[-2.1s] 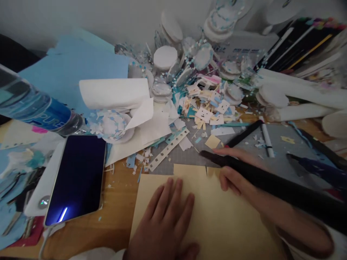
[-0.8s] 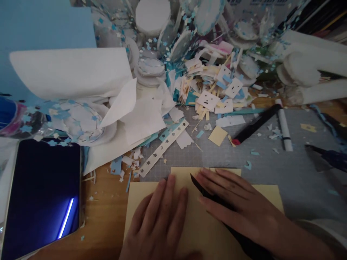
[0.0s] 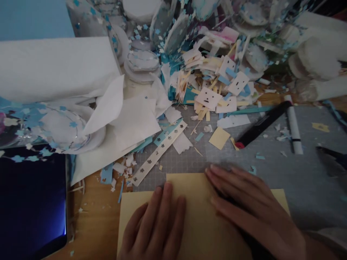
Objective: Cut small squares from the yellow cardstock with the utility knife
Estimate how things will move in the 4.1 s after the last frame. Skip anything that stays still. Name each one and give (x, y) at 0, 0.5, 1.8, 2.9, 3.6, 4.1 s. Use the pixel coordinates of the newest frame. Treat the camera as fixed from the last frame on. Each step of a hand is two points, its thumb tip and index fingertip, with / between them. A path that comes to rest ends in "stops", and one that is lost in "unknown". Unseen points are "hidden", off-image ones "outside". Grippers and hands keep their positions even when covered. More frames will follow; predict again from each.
black utility knife: (247, 237) (253, 215) outside (255, 228) (250, 223) (250, 222)
large yellow cardstock sheet: (203, 230) (206, 232) outside (208, 232) stops
left hand: (172, 230)/(182, 199) (182, 238)/(181, 201) (184, 237)/(179, 199) (194, 239)/(180, 191) (194, 241)/(179, 194) (191, 240)/(179, 193)
right hand: (221, 202)/(202, 196) (221, 201)/(212, 179) (239, 209)/(237, 195) (221, 199)/(211, 184) (220, 200)/(212, 187) (222, 202)/(212, 188)

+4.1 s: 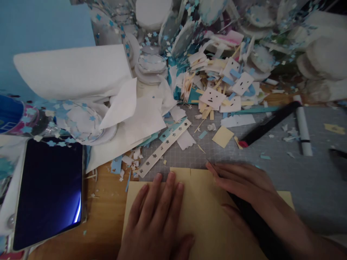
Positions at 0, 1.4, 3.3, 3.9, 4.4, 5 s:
black utility knife: (249, 217) (278, 238) (342, 240) (291, 207) (284, 203) (259, 210)
large yellow cardstock sheet: (207, 225) (208, 245) (209, 242) (204, 245) (206, 238) (206, 231)
left hand: (191, 232)/(181, 186) (190, 237)/(192, 207) (203, 248)/(194, 206) (203, 247)/(193, 207) (197, 242)/(193, 206) (194, 242)/(189, 207)
right hand: (223, 197)/(213, 182) (229, 196)/(221, 177) (266, 201)/(270, 181) (241, 181)/(218, 177) (227, 188)/(227, 183) (217, 201)/(217, 193)

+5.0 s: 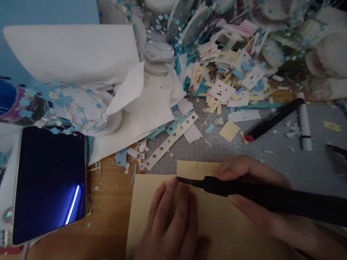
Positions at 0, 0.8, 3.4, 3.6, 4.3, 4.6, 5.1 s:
black utility knife: (271, 198) (271, 195) hidden (341, 191) outside outside outside
large yellow cardstock sheet: (211, 220) (212, 222) (216, 219) (224, 230) outside outside outside
small yellow cardstock square: hidden hidden (190, 171) (191, 175) (195, 189) (207, 211) (196, 207)
left hand: (200, 231)/(195, 198) (201, 231)/(193, 197) (188, 207)/(198, 184) (185, 192)/(197, 169) (193, 200)/(190, 196) (208, 229)/(204, 214) (196, 225)/(198, 208)

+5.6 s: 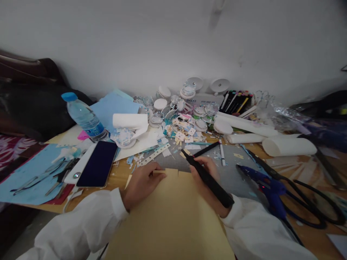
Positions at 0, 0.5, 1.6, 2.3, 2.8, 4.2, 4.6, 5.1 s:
black utility knife: (208, 179) (206, 178) (205, 174) (200, 175) (195, 157) (197, 162) stops
large yellow cardstock sheet: (173, 213) (174, 209) (168, 210) (171, 213) (168, 215) (164, 220) (160, 219) (165, 221)
small yellow cardstock square: (159, 172) (156, 169) (150, 167) (152, 170) (156, 171) (168, 168) stops
left hand: (163, 174)/(162, 175) (161, 168)/(159, 173) (153, 168)/(150, 169) (152, 177)/(151, 172) (151, 178)/(152, 177) (145, 186)/(147, 188) (144, 180)/(148, 180) (165, 180)/(167, 178)
right hand: (192, 166)/(195, 162) (190, 166)/(193, 161) (190, 163)/(192, 159) (189, 165)/(191, 158) (203, 159)/(197, 152) (174, 154)/(167, 149) (177, 183)/(176, 182) (179, 187)/(176, 187)

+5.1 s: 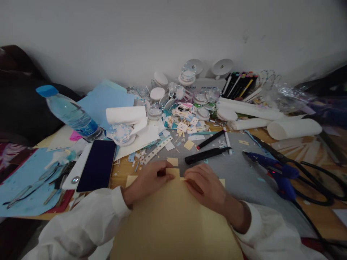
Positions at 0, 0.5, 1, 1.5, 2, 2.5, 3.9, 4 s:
black utility knife: (207, 154) (207, 154) (207, 154) (204, 155) (196, 158) (193, 159) (191, 165) (191, 165)
large yellow cardstock sheet: (176, 217) (176, 216) (178, 216) (178, 213) (179, 211) (180, 210) (182, 220) (182, 220)
left hand: (172, 175)/(174, 173) (172, 172)/(176, 170) (179, 225)/(185, 195) (196, 232)/(190, 191) (200, 233)/(193, 195) (198, 228)/(192, 194) (191, 210)/(195, 199) (191, 211)/(195, 199)
right hand: (188, 181)/(184, 182) (188, 182)/(186, 184) (203, 171)/(192, 164) (216, 155)/(206, 150) (200, 162)/(196, 150) (190, 169)/(186, 158) unknown

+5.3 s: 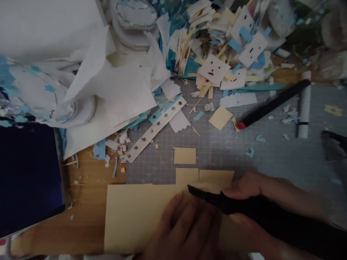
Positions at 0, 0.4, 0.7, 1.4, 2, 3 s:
black utility knife: (274, 216) (283, 217) (292, 218) (316, 238) (338, 256) outside
large yellow cardstock sheet: (189, 218) (189, 218) (189, 217) outside (200, 252) (199, 247)
small yellow cardstock square: (187, 176) (187, 176) (187, 176) (187, 176) hidden (192, 170)
left hand: (211, 232)/(212, 223) (212, 234)/(213, 221) (212, 234)/(217, 215) outside/(218, 258) (188, 189)/(194, 173) (190, 173)/(180, 170)
right hand: (233, 208)/(239, 204) (244, 206)/(252, 207) (246, 205)/(260, 211) unknown

